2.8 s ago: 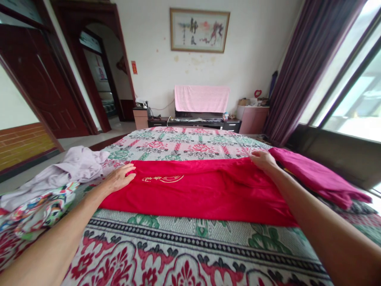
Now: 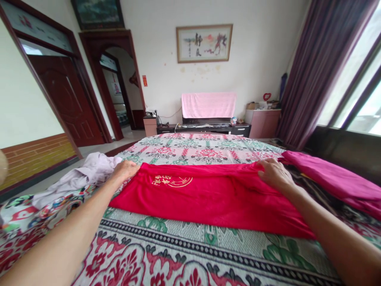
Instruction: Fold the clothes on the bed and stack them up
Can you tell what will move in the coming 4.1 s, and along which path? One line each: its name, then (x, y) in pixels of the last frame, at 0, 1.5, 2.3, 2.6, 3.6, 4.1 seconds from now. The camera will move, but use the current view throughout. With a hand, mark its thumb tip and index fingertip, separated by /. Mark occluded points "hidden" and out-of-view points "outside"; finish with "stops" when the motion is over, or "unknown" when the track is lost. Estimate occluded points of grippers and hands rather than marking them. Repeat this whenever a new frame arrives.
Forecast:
right hand: (259, 172)/(255, 168) (201, 181)/(195, 179) (204, 169)/(201, 170) (204, 170)/(201, 170) (206, 173)/(201, 174) (205, 180)/(201, 179)

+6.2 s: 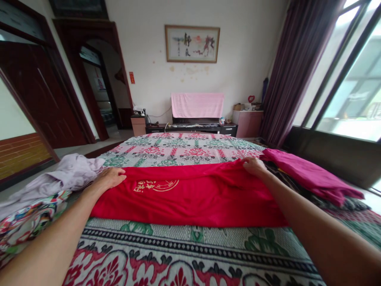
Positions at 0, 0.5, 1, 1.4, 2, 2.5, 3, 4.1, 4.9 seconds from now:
left hand: (124, 176)/(124, 174) (119, 174)/(115, 179) (114, 194)/(97, 196) (106, 195)/(99, 195) (83, 215)/(75, 215) (90, 205)/(89, 203) (102, 194)/(105, 194) (102, 197)/(104, 195) (102, 189)/(99, 192)
right hand: (244, 166)/(241, 164) (239, 160)/(236, 157) (157, 185)/(156, 186) (145, 215)/(147, 207) (147, 202)/(150, 208) (161, 193)/(155, 195) (173, 196)/(172, 200) (127, 237)/(128, 224) (120, 230)/(112, 233)

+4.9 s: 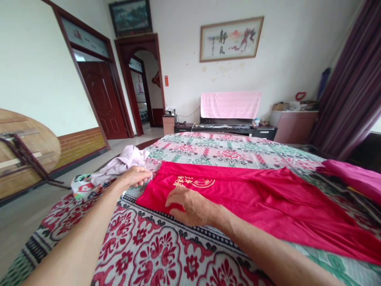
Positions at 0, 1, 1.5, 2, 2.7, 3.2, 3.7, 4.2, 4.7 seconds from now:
red T-shirt with printed lettering: (232, 197) (230, 197) (226, 195) (230, 196) (225, 196) (213, 195) (217, 193) (251, 201) (262, 202)
left hand: (154, 176)/(150, 177) (165, 162)/(160, 167) unknown
right hand: (174, 211)/(167, 212) (174, 218)/(163, 216) (176, 217)/(164, 217) (177, 215)/(164, 217) (169, 171)/(161, 169) (157, 170)/(164, 166) (168, 160)/(169, 162) (205, 165)/(209, 166) (212, 168)/(216, 164)

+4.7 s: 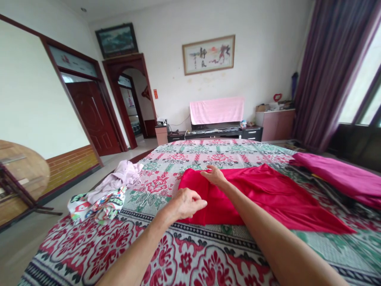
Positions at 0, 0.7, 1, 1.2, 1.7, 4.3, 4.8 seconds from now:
red T-shirt with printed lettering: (244, 197) (237, 195) (237, 196) (239, 197) (235, 196) hidden (232, 197)
left hand: (203, 202)/(199, 209) (194, 206)/(186, 190) (195, 213)/(186, 190) (191, 211)/(184, 188) (180, 201)/(171, 206) (199, 196)/(200, 196) (194, 201)/(189, 190)
right hand: (202, 172)/(205, 168) (200, 172)/(197, 168) (193, 178)/(187, 174) (199, 172)/(192, 168) (191, 170)/(190, 166) unknown

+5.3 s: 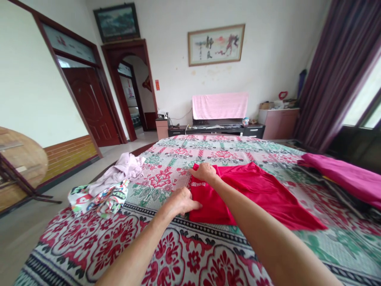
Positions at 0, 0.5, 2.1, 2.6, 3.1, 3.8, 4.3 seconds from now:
red T-shirt with printed lettering: (239, 195) (224, 195) (219, 197) (223, 195) (232, 196) (244, 195) (238, 198)
left hand: (199, 206)/(190, 210) (177, 199)/(170, 200) (175, 201)/(164, 205) (176, 204)/(169, 204) (220, 195)/(221, 193) (260, 205)/(258, 204) (221, 186)/(212, 196)
right hand: (193, 173)/(199, 171) (188, 166)/(188, 170) (189, 168)/(188, 169) (185, 171)/(185, 170) (214, 160)/(215, 161) (245, 176)/(235, 163) (248, 172)/(251, 169)

